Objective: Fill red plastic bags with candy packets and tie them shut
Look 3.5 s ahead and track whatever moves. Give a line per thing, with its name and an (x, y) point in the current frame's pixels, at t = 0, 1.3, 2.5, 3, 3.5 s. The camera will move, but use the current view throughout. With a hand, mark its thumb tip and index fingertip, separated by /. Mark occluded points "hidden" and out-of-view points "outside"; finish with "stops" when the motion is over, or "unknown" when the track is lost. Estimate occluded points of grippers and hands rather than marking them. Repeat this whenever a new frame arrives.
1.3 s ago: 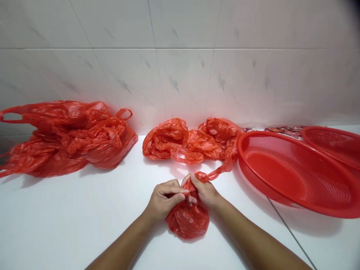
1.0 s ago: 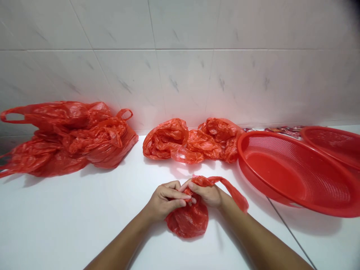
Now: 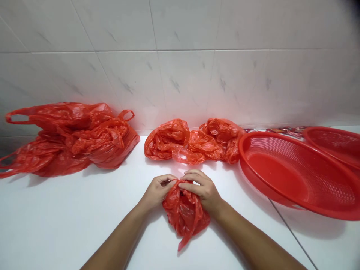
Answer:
filled red plastic bag: (186, 210) (199, 192) (190, 185) (183, 188) (185, 191)
left hand: (181, 182)/(180, 187) (189, 203)/(186, 214) (176, 180)/(181, 171) (167, 169)/(172, 181) (191, 203)/(186, 173)
right hand: (183, 191)/(176, 188) (206, 164)/(215, 177) (207, 161)/(203, 167) (195, 167)/(202, 178) (191, 179)/(193, 189)

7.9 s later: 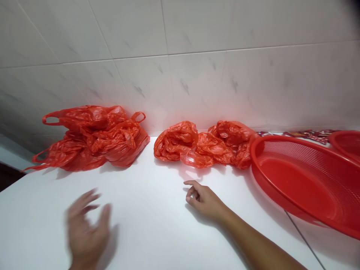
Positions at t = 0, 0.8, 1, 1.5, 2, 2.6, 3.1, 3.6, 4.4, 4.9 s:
crumpled red plastic bag: (176, 142) (182, 148) (185, 147) (182, 153) (181, 158) (176, 156) (175, 155) (164, 145) (164, 142) (164, 142)
thin red plastic bag: (213, 149) (213, 149) (213, 149) (213, 149) (213, 149) (213, 149) (213, 149) (205, 151) (197, 174) (191, 168)
left hand: (117, 196)/(111, 185) (189, 175)/(195, 174) (190, 182)/(195, 183) (186, 184)/(187, 186) (181, 176)/(185, 178) (174, 173)/(176, 168) (173, 173)/(177, 167) (188, 190)/(195, 193) (187, 183)/(180, 165) (189, 189)/(196, 180)
right hand: (190, 199)/(184, 185) (197, 186)/(195, 184) (207, 177)/(205, 174) (204, 181)/(206, 189) (196, 202)/(202, 213) (203, 180)/(207, 167) (216, 169)/(221, 155) (217, 162)/(225, 153) (211, 189)/(210, 193) (194, 203)/(188, 185)

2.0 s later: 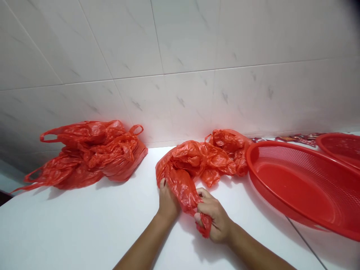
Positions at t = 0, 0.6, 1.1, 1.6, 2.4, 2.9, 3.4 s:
crumpled red plastic bag: (180, 169) (175, 167) (175, 166) (163, 157) (163, 153) stops
thin red plastic bag: (214, 161) (214, 161) (214, 161) (204, 160) (196, 184) (191, 178) (198, 176)
small red plastic bag: hidden hidden hidden hidden (200, 162) (202, 162) (199, 153)
left hand: (181, 187)/(185, 190) (174, 184)/(176, 179) (172, 185)/(177, 178) (188, 201)/(195, 204) (188, 195)/(179, 175) (189, 201)/(196, 191) (190, 176)/(189, 171)
right hand: (196, 213)/(204, 225) (203, 190)/(206, 176) (215, 178)/(219, 164) (216, 170)/(223, 161) (211, 198)/(210, 203) (195, 216)/(188, 197) (217, 177)/(208, 176)

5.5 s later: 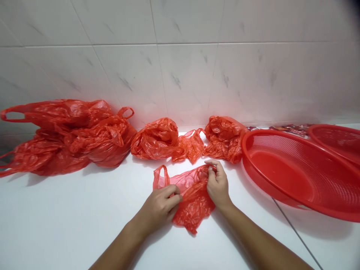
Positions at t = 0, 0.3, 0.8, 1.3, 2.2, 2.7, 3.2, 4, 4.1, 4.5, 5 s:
thin red plastic bag: (190, 198) (188, 207) (186, 195) (180, 195) (181, 197) (175, 193) (184, 186) (183, 187) (183, 188) (182, 196) (184, 192)
right hand: (210, 169)/(206, 164) (210, 169)/(205, 167) (205, 173)/(199, 171) (190, 198)/(181, 196) (191, 193)/(190, 196) (196, 193)/(186, 189) (194, 196)/(195, 171) (186, 211)/(180, 187) (187, 213)/(180, 187) (189, 220)/(182, 186) (191, 205)/(188, 187)

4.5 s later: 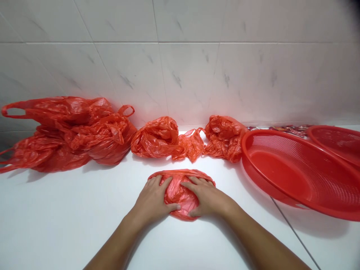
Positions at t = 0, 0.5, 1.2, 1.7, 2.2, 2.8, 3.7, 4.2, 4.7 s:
thin red plastic bag: (181, 194) (183, 190) (182, 189) (186, 191) (190, 190) (188, 183) (188, 182) (187, 183) (161, 182)
red plastic colander basket: (338, 144) (338, 144) (338, 144) (338, 144) (338, 144) (338, 144) outside (319, 170) (229, 188)
left hand: (177, 206)/(172, 180) (176, 201)/(175, 178) (175, 194)/(174, 175) (187, 209)/(185, 182) (186, 208)/(184, 182) (183, 195)/(183, 177) (182, 193)/(182, 176) (182, 193)/(183, 176) (179, 196)/(184, 182)
right hand: (188, 217)/(182, 184) (191, 203)/(188, 185) (191, 204)/(188, 177) (195, 209)/(190, 178) (245, 179)/(256, 160) (270, 183)/(275, 168) outside unknown

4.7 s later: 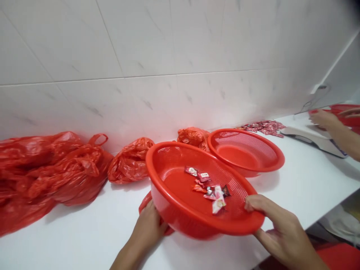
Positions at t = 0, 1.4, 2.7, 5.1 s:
thin red plastic bag: (147, 206) (175, 202) hidden (178, 207)
red plastic colander basket: (202, 191) (246, 169) stops
handful of candy packets: (207, 189) hidden (169, 212) (177, 204)

